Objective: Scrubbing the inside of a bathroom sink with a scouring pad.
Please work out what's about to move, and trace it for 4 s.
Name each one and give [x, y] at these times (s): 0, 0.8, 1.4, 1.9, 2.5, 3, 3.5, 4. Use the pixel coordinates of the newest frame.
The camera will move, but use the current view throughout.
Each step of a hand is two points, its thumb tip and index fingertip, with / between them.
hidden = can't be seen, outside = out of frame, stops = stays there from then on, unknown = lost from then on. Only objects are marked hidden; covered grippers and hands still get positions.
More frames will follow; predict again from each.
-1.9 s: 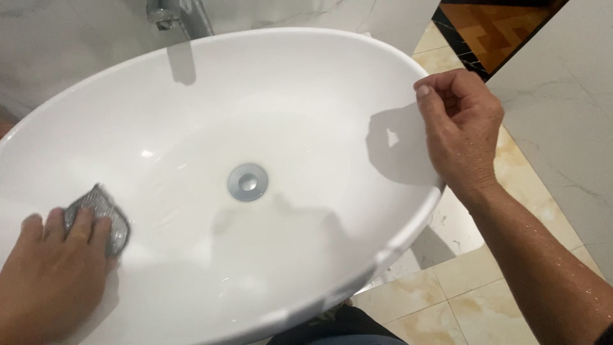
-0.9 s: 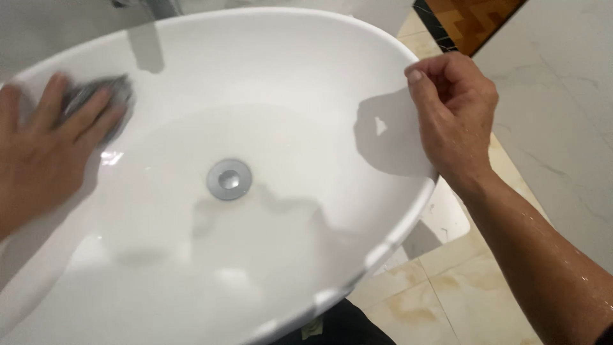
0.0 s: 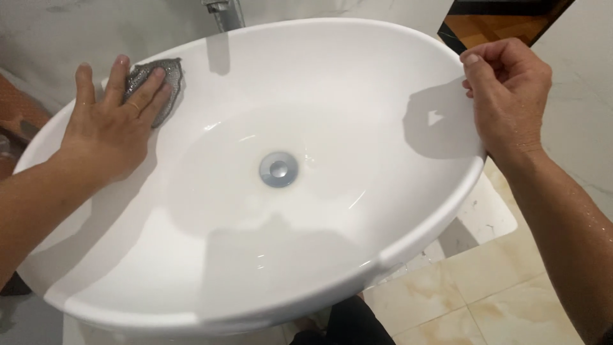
gray metallic scouring pad: [153, 88] [153, 129] [178, 296] [188, 279] [110, 211] [239, 98] [167, 100] [290, 67]
left hand: [135, 135]/[159, 93] [158, 175]/[155, 132] [174, 325]/[170, 321] [175, 293]/[174, 301] [111, 300]/[98, 272] [115, 289]/[102, 254] [124, 269]/[100, 262] [124, 263]/[98, 255]
right hand: [479, 60]/[469, 66] [471, 54]/[464, 59] [436, 76]/[434, 80] [257, 257]/[242, 246] [130, 219]/[113, 208] [247, 109]/[246, 101] [176, 101]/[185, 92] [263, 73]/[273, 66]

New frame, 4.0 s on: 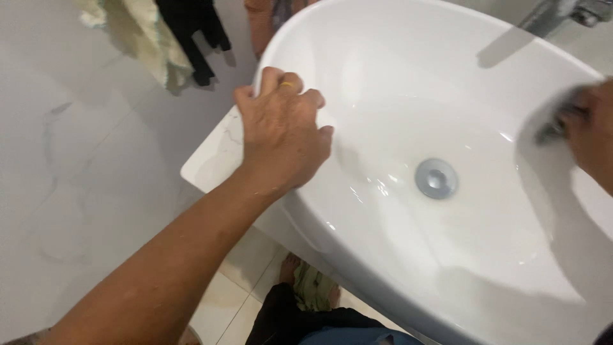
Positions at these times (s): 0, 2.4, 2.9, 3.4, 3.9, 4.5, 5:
gray metallic scouring pad: [565, 117] [583, 152] [563, 180] [490, 66] [591, 149] outside [503, 52]
right hand: [532, 97]/[549, 101] [610, 179]/[597, 145] [576, 228]/[563, 186] [475, 125]/[472, 77] [568, 206]/[596, 158] [610, 246]/outside [468, 108]/[498, 53]

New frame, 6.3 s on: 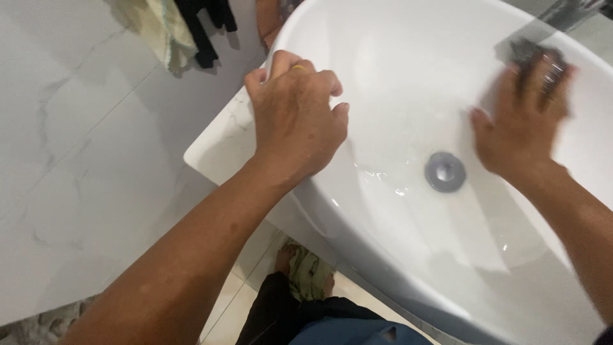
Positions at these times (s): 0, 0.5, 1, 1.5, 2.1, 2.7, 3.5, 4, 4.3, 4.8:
gray metallic scouring pad: [534, 63] [509, 39] [578, 146] [495, 83] [592, 181] outside outside [574, 268] [384, 219] [372, 31]
left hand: [339, 106]/[336, 96] [337, 113]/[332, 98] [341, 113]/[336, 101] [336, 111]/[332, 99] [341, 113]/[336, 97] [340, 116]/[336, 103] [342, 115]/[333, 102] [338, 117]/[329, 106] [340, 120]/[331, 111] [334, 106]/[335, 107]
right hand: [476, 116]/[519, 66] [479, 96]/[495, 44] [540, 195]/[568, 155] [500, 132]/[490, 93] [583, 240]/[586, 199] [589, 241]/[599, 198] [598, 295]/[603, 265] [612, 336]/[601, 295] [424, 254]/[409, 211] [345, 96]/[361, 35]

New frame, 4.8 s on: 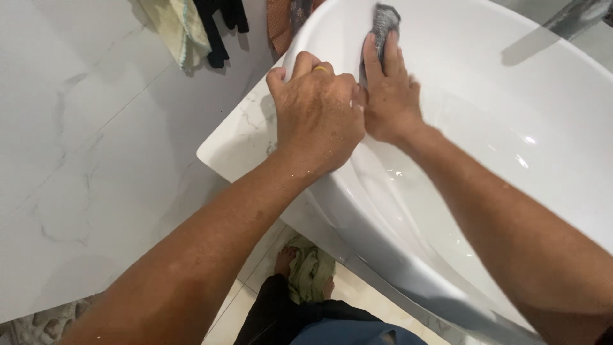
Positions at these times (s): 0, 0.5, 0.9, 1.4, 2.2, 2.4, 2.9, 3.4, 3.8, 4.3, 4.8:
gray metallic scouring pad: [383, 31] [403, 17] [525, 51] [329, 54] [341, 34] [345, 28] [388, 217] [375, 15] [565, 91] [488, 40] outside
left hand: [348, 103]/[348, 103] [358, 104]/[357, 97] [358, 106]/[354, 98] [338, 94]/[346, 82] [355, 74]/[346, 51] [364, 73]/[349, 34] [360, 73]/[344, 43] [353, 67]/[342, 46] [351, 80]/[342, 70] [352, 88]/[347, 79] [347, 100]/[345, 92]
right hand: [354, 95]/[371, 35] [395, 73]/[401, 25] [479, 102]/[510, 54] [322, 128]/[328, 73] [347, 183]/[334, 151] [321, 109]/[320, 65] [417, 250]/[381, 222] [368, 74]/[348, 42] [565, 145]/[545, 114] [481, 98]/[473, 61] outside

